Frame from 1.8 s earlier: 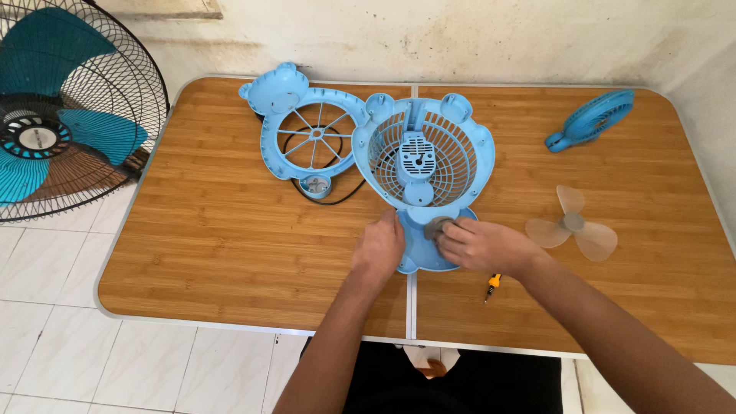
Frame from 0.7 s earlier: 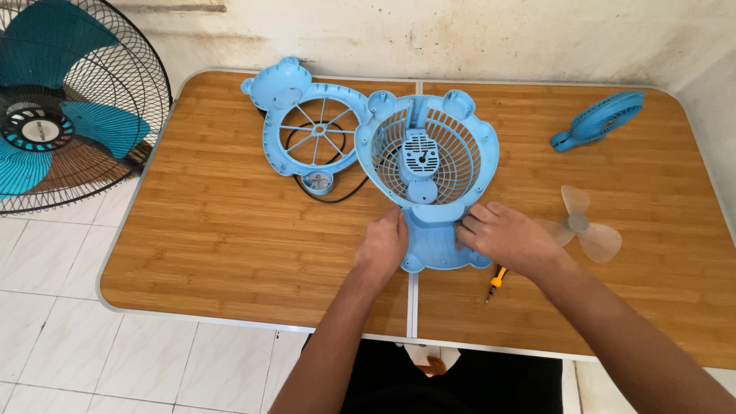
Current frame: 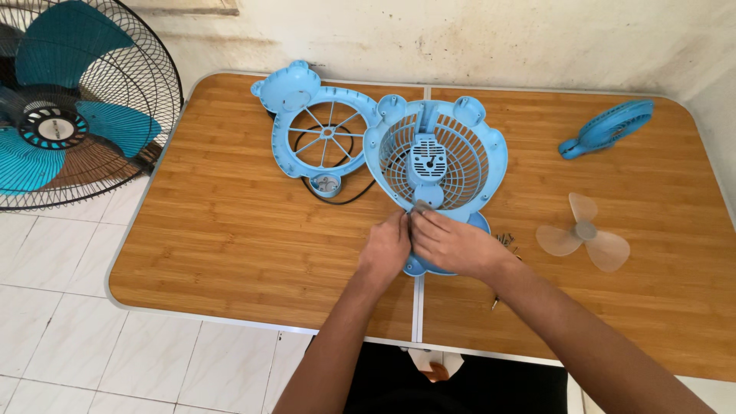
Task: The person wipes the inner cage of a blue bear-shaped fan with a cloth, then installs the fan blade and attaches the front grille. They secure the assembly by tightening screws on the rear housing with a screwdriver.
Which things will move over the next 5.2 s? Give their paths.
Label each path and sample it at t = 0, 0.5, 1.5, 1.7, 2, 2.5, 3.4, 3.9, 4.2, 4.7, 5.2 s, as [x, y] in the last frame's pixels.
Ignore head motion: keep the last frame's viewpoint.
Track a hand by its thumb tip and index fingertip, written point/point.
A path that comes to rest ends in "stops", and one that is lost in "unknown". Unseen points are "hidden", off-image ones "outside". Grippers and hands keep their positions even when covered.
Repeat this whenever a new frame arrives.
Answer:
blue bear-shaped rear fan housing with cage: [435, 175] [434, 175] [437, 175] [432, 174] [432, 174] [432, 173] [440, 178] [436, 182] [431, 187] [422, 196] [423, 195]
small gray cloth: [421, 209] [450, 229] [475, 224] [433, 210] [428, 213] [489, 218] [457, 255] [470, 256] [472, 253] [486, 236] [484, 235]
left hand: [406, 216]/[407, 219] [406, 215]/[407, 217] [406, 219]/[405, 217] [406, 219]/[405, 217] [405, 218]/[404, 220] [420, 233]/[413, 235] [424, 230]/[417, 223] [375, 192]/[330, 160] [372, 210]/[324, 189] [379, 246]/[325, 240] [367, 199]/[325, 181]
right hand: [431, 243]/[416, 229] [465, 253]/[458, 247] [498, 235]/[472, 217] [458, 224]/[439, 203] [446, 238]/[432, 218] [501, 248]/[500, 214] [461, 274]/[459, 251] [480, 275]/[469, 254] [473, 270]/[474, 249] [484, 255]/[477, 237] [488, 249]/[478, 233]

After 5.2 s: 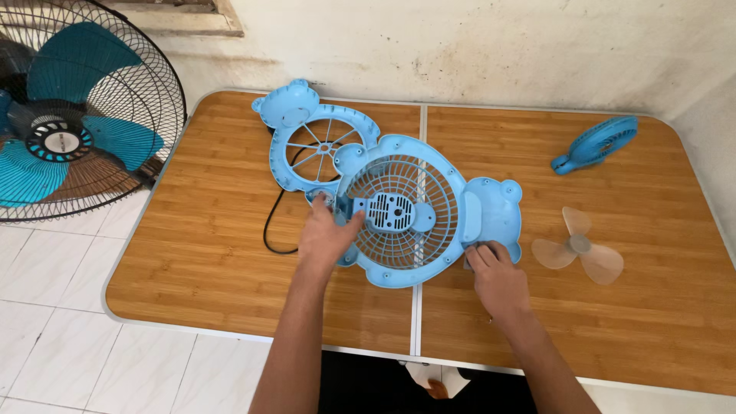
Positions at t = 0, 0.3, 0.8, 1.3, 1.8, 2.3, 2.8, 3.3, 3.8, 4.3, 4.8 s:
blue bear-shaped rear fan housing with cage: [416, 213] [413, 215] [421, 227] [430, 235] [427, 232] [425, 230] [425, 225] [425, 228] [426, 226] [431, 229] [435, 232]
small gray cloth: [475, 252] [476, 247] [452, 244] [431, 246] [435, 235] [432, 238] [380, 260] [443, 226] [376, 260] [441, 240] [438, 248]
left hand: [362, 216]/[321, 197] [346, 225]/[328, 208] [358, 253]/[335, 236] [360, 262]/[338, 249] [359, 261]/[336, 249] [360, 261]/[335, 248] [361, 258]/[337, 244] [360, 258]/[336, 247] [356, 258]/[338, 244] [358, 262]/[340, 248] [359, 267]/[343, 251]
right hand: [480, 265]/[469, 250] [485, 266]/[472, 244] [464, 259]/[458, 243] [437, 264]/[438, 245] [433, 255]/[432, 236] [429, 262]/[424, 239] [398, 269]/[390, 256] [444, 248]/[437, 229] [394, 272]/[384, 255] [450, 257]/[443, 233] [425, 265]/[427, 254]

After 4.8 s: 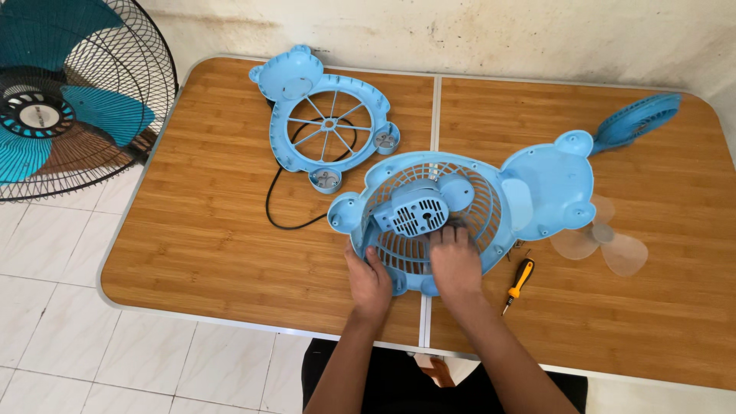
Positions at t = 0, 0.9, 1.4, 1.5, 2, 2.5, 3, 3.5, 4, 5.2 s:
small gray cloth: [452, 231] [394, 242] [471, 224] [471, 223] [396, 249] [427, 251] [462, 227] [408, 257] [465, 224] [396, 245]
right hand: [438, 248]/[441, 237] [402, 261]/[394, 240] [467, 249]/[462, 222] [462, 248]/[461, 223] [414, 277]/[392, 255] [429, 280]/[418, 254] [467, 263]/[455, 241] [423, 285]/[406, 262] [461, 248]/[461, 225] [413, 264]/[405, 239]

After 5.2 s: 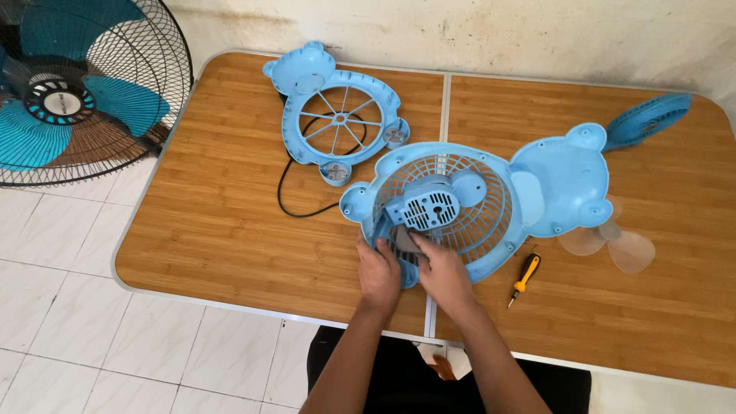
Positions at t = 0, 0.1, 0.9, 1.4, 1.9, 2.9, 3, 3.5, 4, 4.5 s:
small gray cloth: [406, 239] [416, 240] [435, 230] [439, 226] [467, 204] [438, 230] [473, 210] [447, 217] [405, 242] [461, 231]
right hand: [423, 258]/[415, 233] [433, 261]/[427, 238] [429, 245]/[422, 230] [455, 240]/[449, 218] [458, 223]/[462, 208] [453, 247]/[446, 227] [477, 237]/[471, 215] [439, 235]/[437, 219] [431, 259]/[415, 241] [457, 253]/[461, 235]

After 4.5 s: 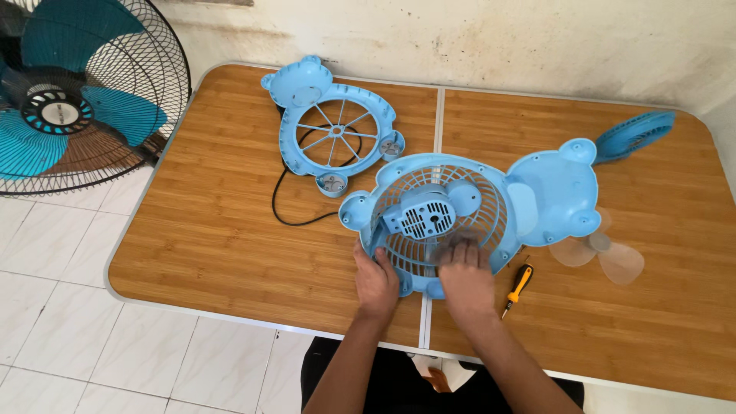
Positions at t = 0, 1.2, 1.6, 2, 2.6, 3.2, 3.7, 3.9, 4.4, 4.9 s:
small gray cloth: [457, 243] [428, 248] [398, 246] [417, 250] [389, 251] [394, 245] [471, 231] [451, 239] [403, 252] [404, 246]
right hand: [453, 264]/[456, 247] [441, 270]/[436, 239] [401, 263]/[393, 240] [436, 266]/[423, 239] [404, 267]/[388, 246] [397, 258]/[388, 242] [467, 252]/[465, 233] [442, 255]/[442, 248] [419, 271]/[404, 253] [412, 266]/[403, 251]

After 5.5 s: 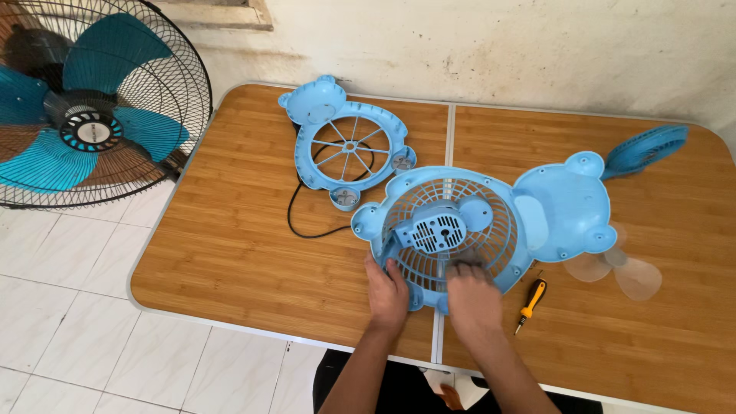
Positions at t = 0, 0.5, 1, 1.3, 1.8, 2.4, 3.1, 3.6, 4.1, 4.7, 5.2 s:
blue bear-shaped rear fan housing with cage: [469, 231] [465, 226] [467, 225] [468, 228] [464, 227] [462, 222] [447, 215] [435, 214] [443, 226] [438, 222] [440, 221]
small gray cloth: [463, 265] [486, 251] [432, 270] [472, 247] [413, 266] [545, 263] [511, 248] [501, 242] [500, 240] [490, 248] [475, 265]
left hand: [392, 261]/[373, 247] [390, 260]/[372, 247] [392, 261]/[374, 245] [393, 261]/[373, 247] [391, 260]/[374, 244] [397, 264]/[375, 246] [402, 267]/[363, 238] [372, 252]/[364, 231] [375, 266]/[368, 247] [376, 269]/[371, 254] [376, 269]/[373, 255]
right hand: [458, 283]/[453, 272] [478, 288]/[472, 264] [449, 285]/[435, 265] [463, 271]/[461, 255] [425, 274]/[412, 258] [550, 281]/[554, 261] [500, 253]/[521, 238] [500, 261]/[506, 238] [491, 269]/[482, 245] [485, 280]/[473, 257] [483, 295]/[466, 271]

